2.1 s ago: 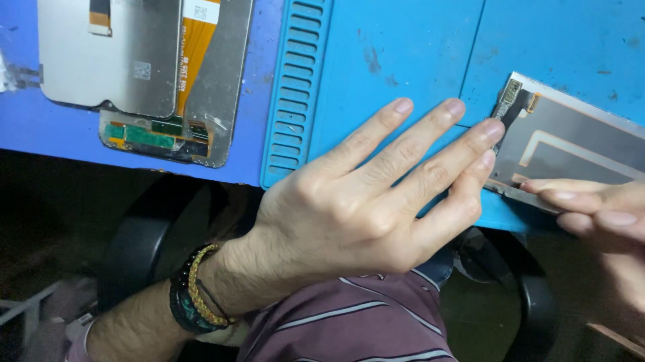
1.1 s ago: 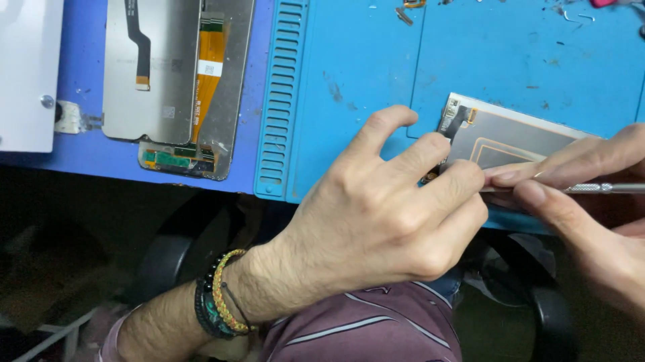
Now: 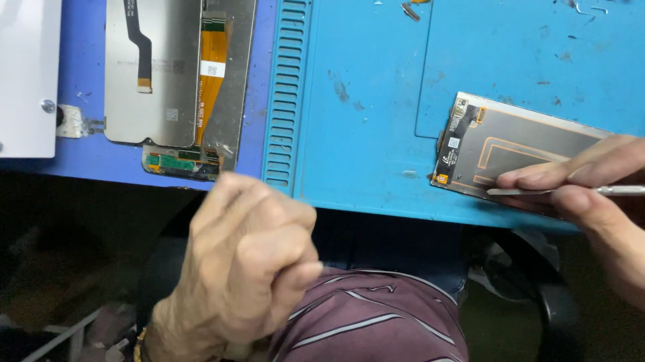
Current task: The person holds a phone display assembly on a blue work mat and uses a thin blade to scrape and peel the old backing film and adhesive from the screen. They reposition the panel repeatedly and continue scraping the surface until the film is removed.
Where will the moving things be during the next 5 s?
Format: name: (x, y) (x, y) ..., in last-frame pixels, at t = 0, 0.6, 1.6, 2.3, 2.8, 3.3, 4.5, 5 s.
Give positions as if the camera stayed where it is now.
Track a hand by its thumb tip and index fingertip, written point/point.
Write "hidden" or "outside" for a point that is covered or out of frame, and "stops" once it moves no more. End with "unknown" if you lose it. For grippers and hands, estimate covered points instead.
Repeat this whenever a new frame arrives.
metal scalpel with thin blade: (605, 190) (548, 182) (507, 188) (503, 187) (511, 186) (500, 187) (499, 189) (505, 187)
left hand: (311, 273)/(303, 250) (316, 265)/(282, 274) (408, 167)/(409, 165) (400, 169)/(407, 172) (406, 171)/(405, 174) (408, 171)/(405, 174) (409, 170)/(412, 172) (409, 170)/(416, 169)
right hand: (568, 186)/(561, 178) (563, 170)/(544, 171) (557, 177)/(538, 178) (545, 175)/(532, 181) (549, 172)/(530, 177) (549, 177)/(535, 175) (562, 186)/(556, 174) (550, 182)/(540, 184)

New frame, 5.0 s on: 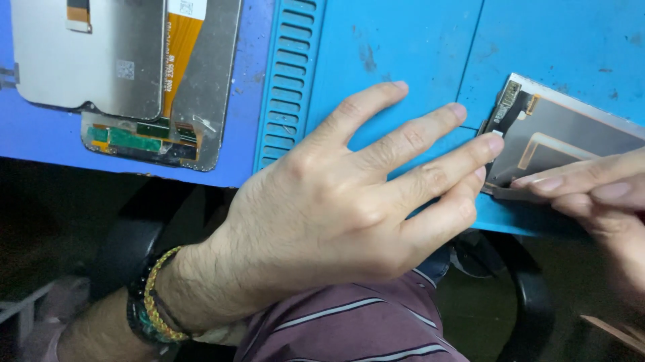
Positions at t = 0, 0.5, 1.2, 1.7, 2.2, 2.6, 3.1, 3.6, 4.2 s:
metal scalpel with thin blade: (529, 197) (516, 201) (526, 201) (521, 199) (523, 199) (525, 199) (524, 199) (520, 200) (532, 200)
left hand: (461, 181)/(466, 180) (465, 183)/(464, 179) (460, 184)/(464, 177) (460, 186)/(465, 178) (454, 190)/(464, 180) (453, 180)/(445, 180) (455, 178)/(435, 198) stops
right hand: (586, 198)/(572, 199) (602, 209)/(558, 194) (561, 193)/(537, 194) (584, 205)/(585, 190) unknown

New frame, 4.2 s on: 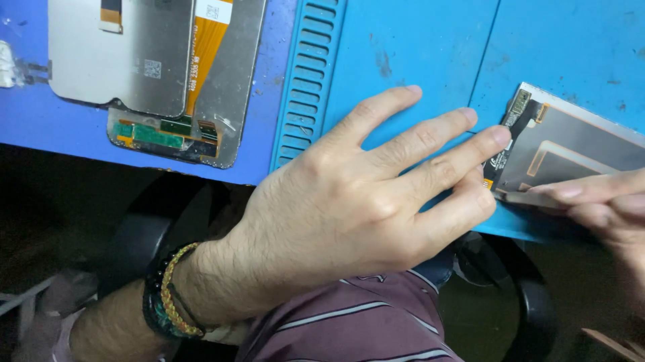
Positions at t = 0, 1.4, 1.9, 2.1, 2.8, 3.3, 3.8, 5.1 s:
metal scalpel with thin blade: (542, 201) (531, 196) (531, 196) (526, 197) (533, 200) (531, 192) (524, 193) (523, 195)
left hand: (476, 176)/(454, 196) (471, 176)/(451, 193) (475, 183)/(456, 189) (471, 182)/(452, 193) (480, 183)/(454, 194) (470, 179)/(452, 189) (468, 176)/(450, 189) (461, 179)/(445, 191)
right hand: (589, 214)/(589, 203) (564, 198)/(557, 196) (566, 201)/(562, 197) (570, 213)/(557, 193) (588, 204)/(533, 197) (563, 208)/(555, 192) (564, 205)/(560, 196) (562, 210)/(581, 195)

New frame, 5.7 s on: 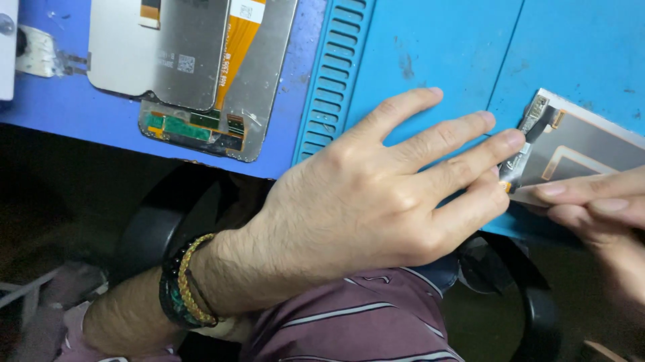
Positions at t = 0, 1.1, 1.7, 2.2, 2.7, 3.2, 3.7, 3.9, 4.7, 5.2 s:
metal scalpel with thin blade: (536, 200) (517, 209) (519, 208) (521, 205) (521, 206) (518, 203) (517, 206) (535, 218) (542, 215) (558, 228)
left hand: (497, 183)/(484, 187) (489, 181)/(472, 191) (489, 182)/(469, 194) (492, 182)/(473, 194) (495, 184)/(477, 192) (490, 183)/(477, 193) (488, 184)/(472, 192) (494, 187)/(477, 196) (499, 189)/(484, 194) (493, 183)/(484, 189)
right hand: (575, 210)/(591, 199) (548, 221)/(560, 213) (570, 219)/(522, 203) (583, 224)/(542, 202) (543, 220)/(533, 211) (544, 212)/(545, 220) (548, 222)/(549, 220) (612, 246)/(590, 217) (571, 224)/(580, 223) (583, 238)/(596, 229)

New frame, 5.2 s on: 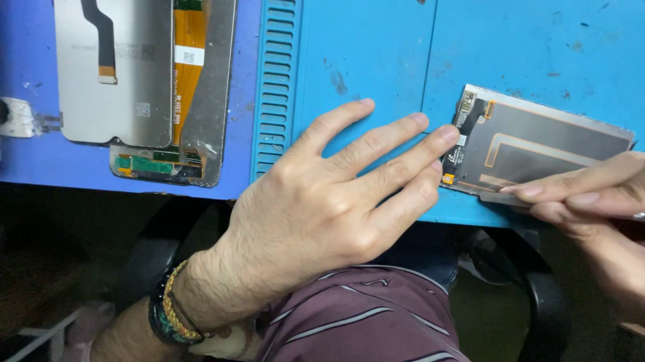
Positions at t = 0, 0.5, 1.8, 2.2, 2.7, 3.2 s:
metal scalpel with thin blade: (524, 202) (526, 202) (522, 190) outside outside outside
left hand: (426, 170)/(423, 177) (429, 171)/(426, 180) (428, 179)/(425, 187) (463, 193)/(551, 191) (523, 287)/(595, 252) outside
right hand: (550, 209)/(559, 198) (552, 202)/(559, 198) (537, 192)/(567, 201) outside outside outside

